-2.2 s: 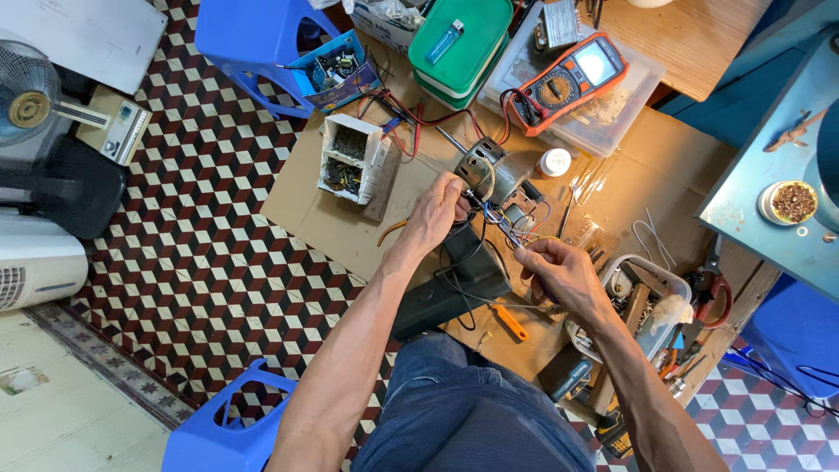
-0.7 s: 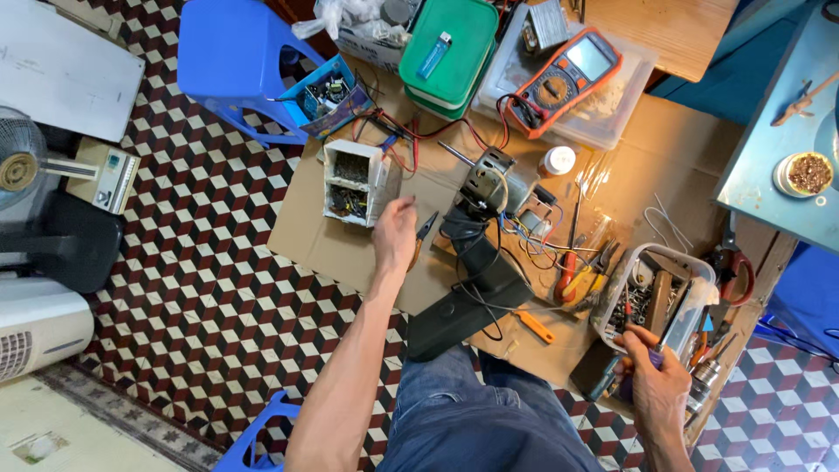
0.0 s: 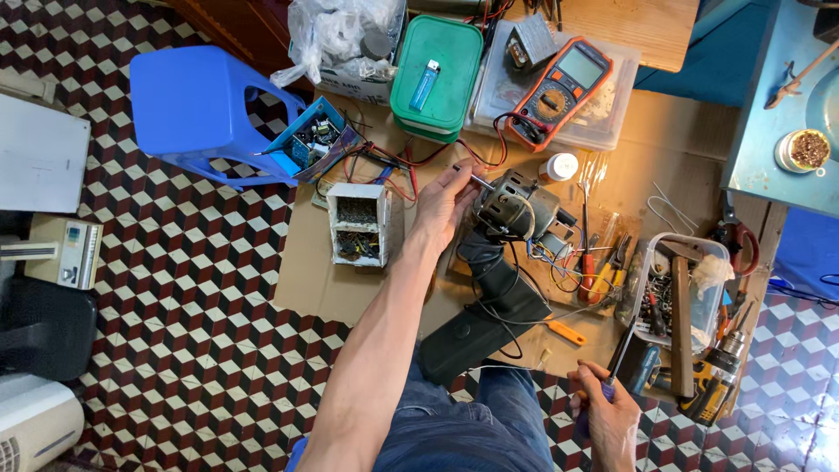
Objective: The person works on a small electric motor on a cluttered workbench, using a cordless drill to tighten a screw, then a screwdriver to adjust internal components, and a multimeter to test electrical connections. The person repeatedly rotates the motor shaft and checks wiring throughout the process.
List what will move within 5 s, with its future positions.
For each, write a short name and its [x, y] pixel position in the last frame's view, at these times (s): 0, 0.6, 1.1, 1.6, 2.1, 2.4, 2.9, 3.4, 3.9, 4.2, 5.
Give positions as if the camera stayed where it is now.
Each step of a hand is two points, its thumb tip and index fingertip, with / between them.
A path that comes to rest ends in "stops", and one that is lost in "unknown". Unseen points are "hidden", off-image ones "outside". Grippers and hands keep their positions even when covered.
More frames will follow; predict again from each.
purple-handled screwdriver: [608, 383] [608, 391] [608, 400] [618, 398] [548, 289] [544, 281] [560, 283] [546, 322] [548, 315] [544, 310] [538, 310]
orange-handled needle-nose pliers: hidden hidden [437, 268] [424, 269] [487, 355] [495, 321] [520, 261] [549, 224] [577, 219] [582, 215] [587, 221]
left hand: [465, 169]/[472, 162] [480, 164]/[475, 173] [444, 295]/[427, 265] [438, 278]/[426, 274] [476, 334]/[484, 320] [426, 295]/[417, 260] [431, 225]/[437, 205] [445, 199]/[453, 179] [466, 206]/[471, 182] [466, 208]/[471, 182] [499, 210]/[494, 198]
right hand: [587, 370]/[582, 365] [585, 376]/[582, 370] [586, 383]/[583, 380] [592, 379]/[588, 375] [517, 286]/[507, 286] [518, 274]/[509, 270] [529, 283]/[517, 271] [533, 334]/[545, 328] [535, 327]/[543, 324] [533, 321]/[542, 319] [535, 323]/[534, 303]

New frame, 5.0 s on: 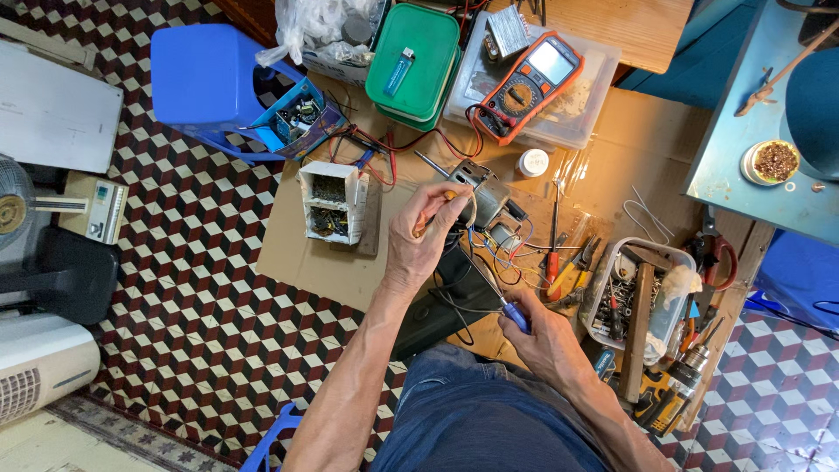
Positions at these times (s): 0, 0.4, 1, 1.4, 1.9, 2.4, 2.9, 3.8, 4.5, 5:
purple-handled screwdriver: [507, 307] [512, 280] [510, 278] [510, 276] [508, 273] [503, 270] [510, 270] [506, 271] [502, 275] [498, 261]
orange-handled needle-nose pliers: [439, 210] [445, 208] [440, 203] [439, 202] [437, 203] [434, 204] [437, 201] [433, 202] [432, 199] [431, 192]
left hand: [461, 202]/[462, 191] [424, 195]/[462, 186] [414, 183]/[454, 179] [416, 186]/[449, 180] [416, 189]/[446, 182] [410, 189]/[439, 182] [422, 187]/[446, 179] [413, 186]/[441, 182] [411, 185]/[438, 181] [410, 177]/[436, 172]
right hand: [501, 319]/[505, 300] [509, 287]/[512, 273] [507, 284]/[511, 270] [508, 283]/[511, 268] [501, 279]/[510, 267] [502, 276]/[502, 274] [501, 276]/[512, 267] [498, 273]/[515, 267] [499, 267]/[504, 285] [490, 266]/[502, 256]

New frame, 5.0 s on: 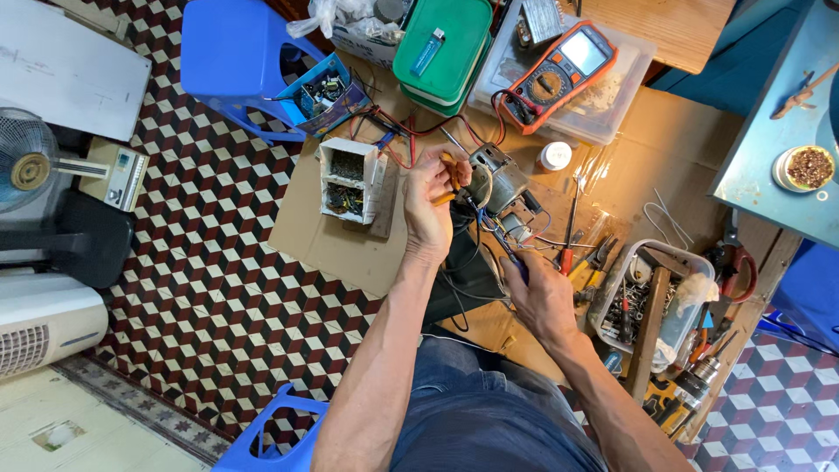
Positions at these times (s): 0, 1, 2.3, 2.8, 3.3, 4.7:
fan motor on black stand: [465, 243] [465, 243] [465, 243] [473, 247] [472, 246] [483, 262]
purple-handled screwdriver: [513, 257] [513, 263] [560, 284] stops
orange-handled needle-nose pliers: [451, 180] [451, 185] [442, 182] hidden hidden [458, 203]
left hand: [431, 163]/[457, 160] [437, 145]/[456, 143] [475, 197]/[473, 191] [500, 156]/[504, 159] [495, 156]/[498, 162] [492, 246]/[487, 240]
right hand: [503, 263]/[516, 253] [509, 259]/[506, 277] [575, 323]/[598, 314] [523, 389]/[532, 385] [517, 362]/[526, 357] [470, 282]/[513, 253]

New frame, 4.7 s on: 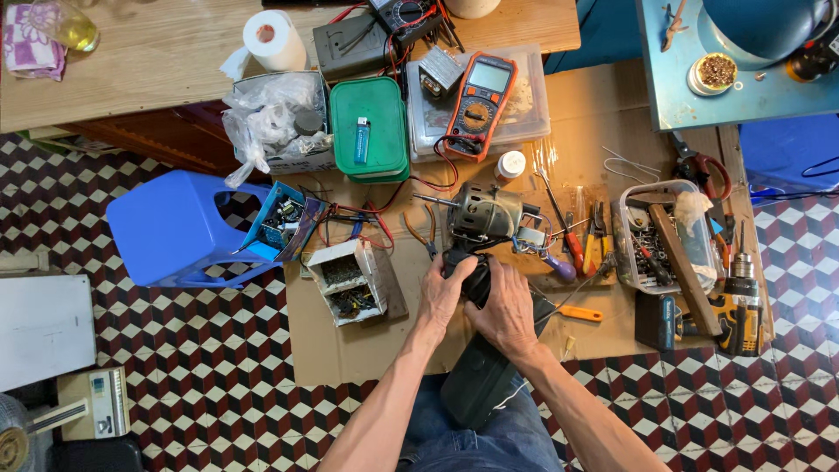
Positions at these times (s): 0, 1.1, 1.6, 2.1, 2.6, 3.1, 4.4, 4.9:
fan motor on black stand: [475, 275] [552, 265] [511, 258] [491, 225] [513, 200] [503, 173] [523, 191] [499, 178]
left hand: [472, 260]/[464, 258] [437, 152]/[483, 164] [405, 283]/[432, 270] [381, 277]/[404, 262] [417, 244]/[434, 239] [423, 223]/[434, 229] [471, 196]/[468, 219] [409, 221]/[400, 216]
right hand: [472, 302]/[492, 256] [608, 287]/[557, 260] [586, 213]/[542, 222] [601, 163]/[567, 168] [600, 145]/[574, 154] [598, 112]/[566, 126] [588, 333]/[588, 328] [595, 268]/[599, 263]

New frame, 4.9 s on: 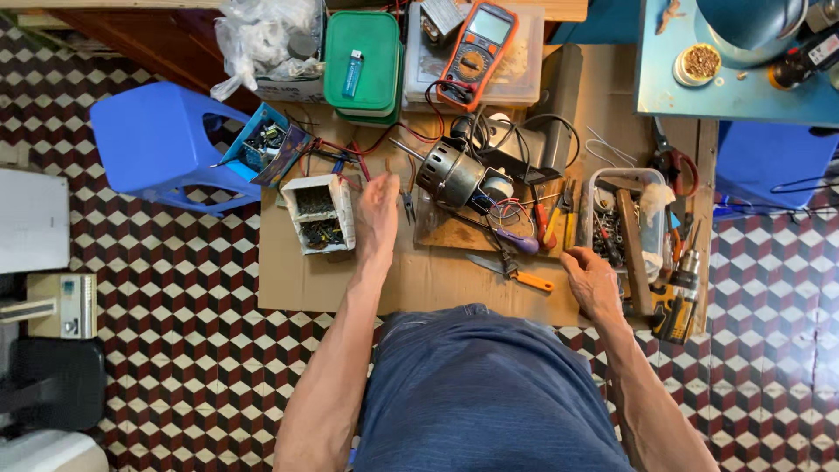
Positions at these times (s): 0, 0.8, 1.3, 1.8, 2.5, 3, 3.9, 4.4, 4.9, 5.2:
purple-handled screwdriver: [515, 240] [497, 233] [496, 236] [605, 294] [534, 255] [533, 249] [504, 234] [506, 237] [525, 249] [537, 266]
left hand: [394, 175]/[388, 171] [405, 179]/[403, 184] [426, 181]/[432, 187] [446, 194]/[444, 185] [469, 201]/[469, 194] [474, 204]/[471, 195] [428, 182]/[425, 196] [432, 170]/[417, 190] [384, 151]/[389, 151] [401, 150]/[408, 149]
right hand: [566, 255]/[572, 252] [506, 253]/[511, 238] [510, 253]/[512, 239] [652, 309]/[628, 300] [581, 275]/[573, 267] [569, 270]/[569, 261] [506, 250]/[499, 237] [501, 249]/[494, 239] [526, 260]/[521, 250] [543, 279]/[538, 268]

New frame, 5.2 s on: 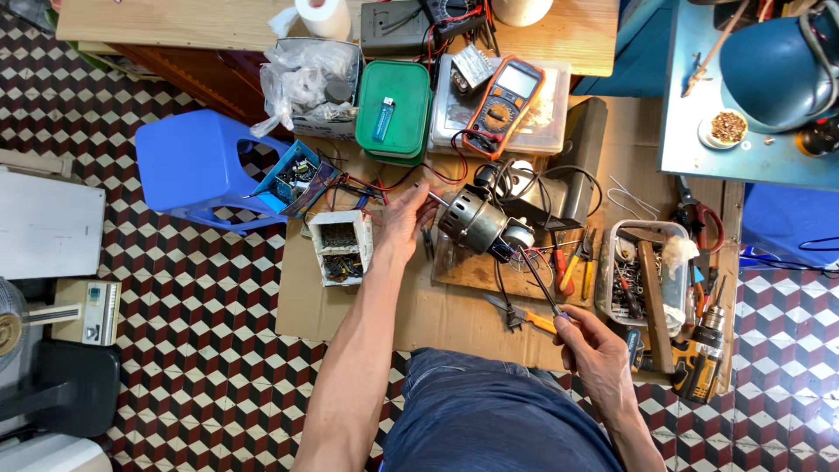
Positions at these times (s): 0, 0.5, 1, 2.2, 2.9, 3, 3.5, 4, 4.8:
purple-handled screwdriver: [557, 313] [549, 314] [531, 308] [510, 278] [504, 278] [504, 280] [505, 280] [509, 280] [510, 283]
left hand: [425, 184]/[431, 183] [432, 185]/[432, 192] [434, 177]/[431, 196] [447, 225]/[447, 227] [442, 223]/[441, 224] stops
right hand: [561, 322]/[556, 309] [551, 325]/[548, 311] [530, 320]/[529, 303] [511, 287]/[508, 274] [506, 288]/[502, 275] [505, 289]/[501, 275] [507, 286]/[498, 276] [505, 288]/[504, 269] [504, 272]/[502, 281]

